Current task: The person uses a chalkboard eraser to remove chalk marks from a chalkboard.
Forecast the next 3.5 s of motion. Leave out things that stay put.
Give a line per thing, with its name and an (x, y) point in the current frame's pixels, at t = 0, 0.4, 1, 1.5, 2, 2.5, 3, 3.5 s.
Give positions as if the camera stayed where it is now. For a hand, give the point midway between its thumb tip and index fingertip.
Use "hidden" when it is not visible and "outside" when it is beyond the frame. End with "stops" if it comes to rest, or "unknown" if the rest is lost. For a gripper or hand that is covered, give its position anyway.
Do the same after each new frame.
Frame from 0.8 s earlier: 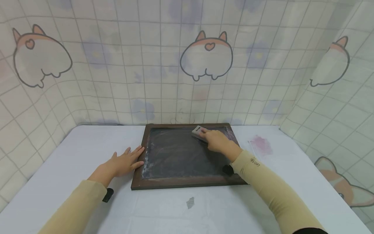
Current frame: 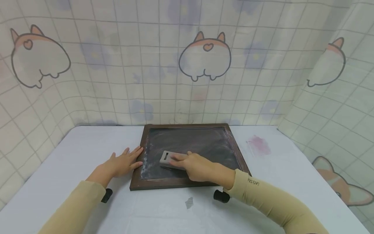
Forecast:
gray chalkboard eraser: (173, 160) (195, 148) (213, 142) (185, 165) (197, 134) (208, 130) (209, 132) (225, 124)
right hand: (180, 160) (199, 150) (216, 145) (190, 165) (201, 135) (210, 132) (211, 130) (226, 126)

